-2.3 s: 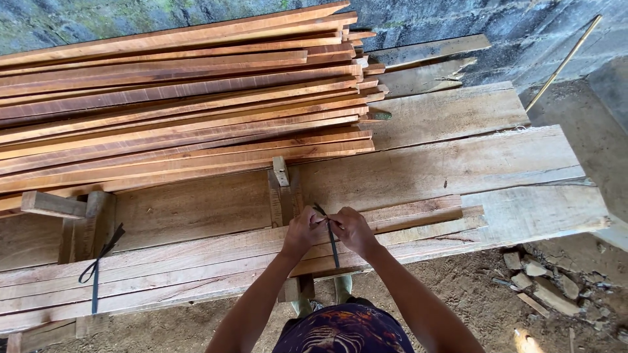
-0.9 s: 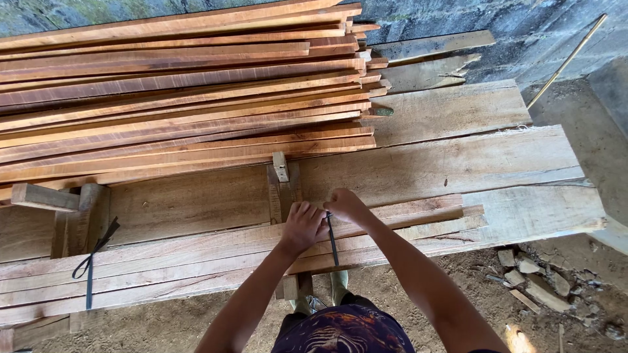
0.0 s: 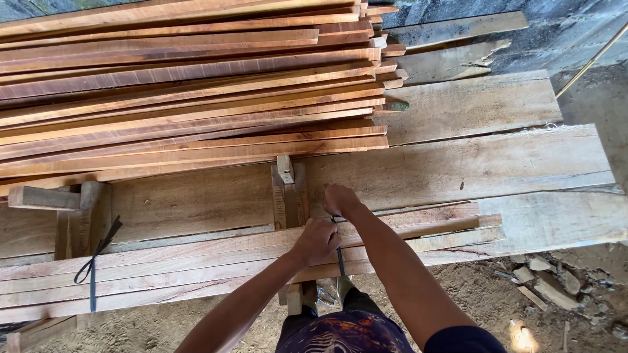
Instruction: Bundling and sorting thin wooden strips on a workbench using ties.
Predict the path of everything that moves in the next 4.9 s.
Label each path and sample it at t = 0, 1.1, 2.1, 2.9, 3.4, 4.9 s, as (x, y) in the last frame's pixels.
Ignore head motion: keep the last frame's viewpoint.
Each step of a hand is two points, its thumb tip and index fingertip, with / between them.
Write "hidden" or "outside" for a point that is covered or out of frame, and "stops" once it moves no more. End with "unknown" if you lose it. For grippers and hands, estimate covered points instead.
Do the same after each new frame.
tied bundle of pale wooden strips: (201, 267) (211, 243) (200, 261) (188, 263) (175, 260) (172, 216)
left hand: (341, 232)/(329, 244) (224, 219)/(219, 214) (225, 231)/(211, 210) (196, 269)/(200, 234) (163, 249)/(169, 237) (176, 222)/(161, 189)
right hand: (328, 199)/(328, 189) (355, 208)/(365, 193) (360, 208)/(364, 186) (262, 230)/(305, 197) (281, 248)/(255, 221) (250, 213)/(252, 176)

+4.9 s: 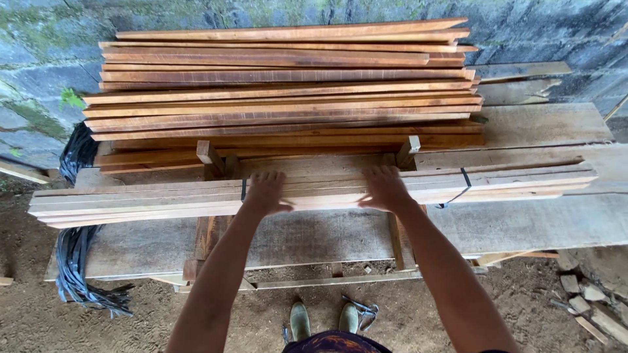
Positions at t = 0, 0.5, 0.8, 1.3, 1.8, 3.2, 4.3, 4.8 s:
left hand: (291, 210)/(282, 179) (286, 206)/(267, 184) (286, 207)/(265, 185) (294, 202)/(278, 178) (394, 200)/(378, 175) (402, 200)/(399, 174) (317, 209)/(319, 180) (274, 212)/(270, 183)
right hand: (360, 206)/(364, 174) (347, 202)/(362, 180) (361, 197)/(367, 181) (351, 201)/(369, 178) (435, 199)/(436, 169) (479, 199)/(488, 168) (373, 207)/(374, 175) (348, 208)/(346, 172)

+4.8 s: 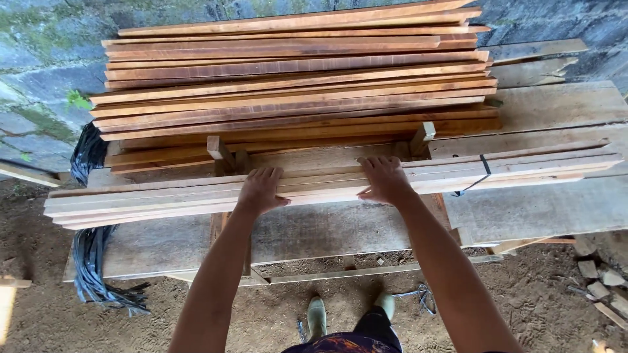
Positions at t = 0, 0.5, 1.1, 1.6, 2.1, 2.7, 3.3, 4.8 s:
tied bundle of pale wooden strips: (332, 186) (329, 185) (324, 189) (330, 208) (328, 196) (322, 187) (327, 184) (321, 166)
left hand: (285, 204)/(280, 174) (287, 202)/(277, 176) (295, 204)/(279, 169) (295, 226)/(281, 197) (293, 203)/(288, 176) (299, 206)/(297, 178) (281, 204)/(297, 181) (273, 181)/(289, 159)
right hand: (362, 197)/(359, 159) (359, 196)/(365, 168) (363, 197)/(367, 171) (367, 218)/(372, 191) (364, 201)/(366, 171) (335, 205)/(349, 173) (380, 193)/(362, 167) (386, 175)/(375, 153)

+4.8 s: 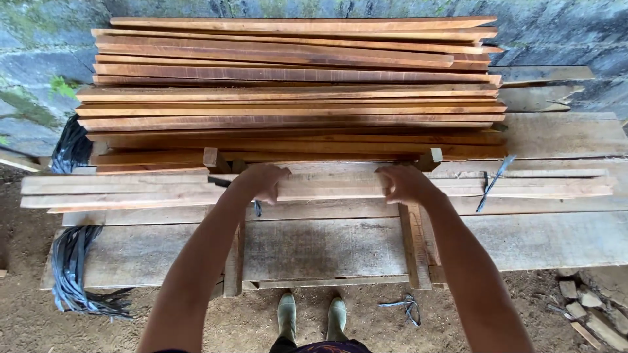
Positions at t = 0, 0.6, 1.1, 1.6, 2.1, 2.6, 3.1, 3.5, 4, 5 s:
tied bundle of pale wooden strips: (322, 186) (335, 187) (321, 192) (317, 194) (310, 195) (305, 198) (292, 199) (289, 198) (290, 192) (307, 194)
left hand: (270, 200)/(288, 175) (279, 192)/(292, 163) (198, 213)/(179, 173) (173, 221)/(170, 179) (179, 207)/(173, 178) (177, 209)/(171, 178) (115, 216)/(109, 178) (113, 208)/(103, 169) (119, 213)/(107, 174) (177, 207)/(160, 180)
right hand: (389, 201)/(380, 176) (371, 204)/(376, 163) (295, 208)/(300, 168) (240, 211)/(253, 178) (232, 216)/(240, 169) (197, 209)/(180, 176) (186, 211)/(181, 177) (169, 210)/(178, 176) (159, 208)/(181, 176) (187, 210)/(163, 180)

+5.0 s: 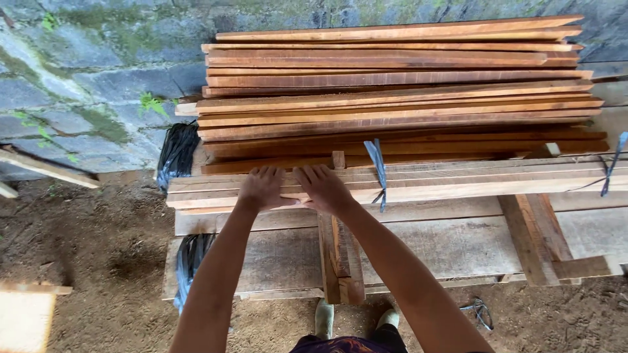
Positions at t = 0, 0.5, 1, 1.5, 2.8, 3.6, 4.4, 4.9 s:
tied bundle of pale wooden strips: (442, 179) (448, 182) (447, 184) (431, 179) (445, 214) (446, 200) (440, 193) (438, 195)
left hand: (295, 201)/(279, 174) (299, 202)/(291, 171) (411, 199)/(416, 171) (412, 195)/(403, 163) (429, 228)/(416, 201) (429, 198)/(417, 175) (421, 209)/(411, 183) (421, 215)/(411, 188)
right hand: (309, 202)/(296, 171) (392, 178)/(404, 158) (421, 200)/(421, 164) (469, 191)/(479, 162) (481, 227)/(489, 200) (473, 198)/(474, 173) (457, 208)/(470, 176) (453, 213)/(464, 181)

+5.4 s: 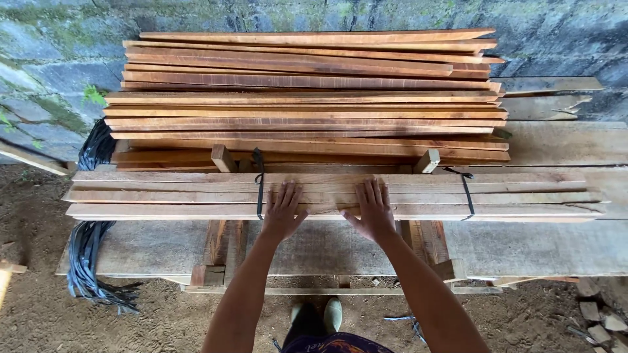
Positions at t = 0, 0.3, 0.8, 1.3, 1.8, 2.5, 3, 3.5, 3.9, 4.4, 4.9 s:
tied bundle of pale wooden strips: (332, 197) (332, 197) (332, 197) (329, 186) (331, 190) (337, 194) (352, 164) (396, 171) (509, 203) (623, 242) outside
left hand: (307, 211)/(300, 188) (308, 211)/(302, 187) (307, 212)/(302, 189) (312, 207)/(311, 210) (287, 197)/(294, 204) (295, 195)/(288, 205) (300, 163)/(287, 165) (346, 156)/(326, 148) (461, 172)/(430, 167) (583, 209)/(541, 194) outside/(602, 186)
right hand: (342, 215)/(357, 185) (343, 214)/(358, 184) (344, 212)/(358, 181) (350, 164)/(364, 167) (343, 161)/(353, 172) (352, 179)/(373, 185) (383, 157)/(414, 159) (442, 180)/(474, 178) (571, 227)/(590, 230) outside outside

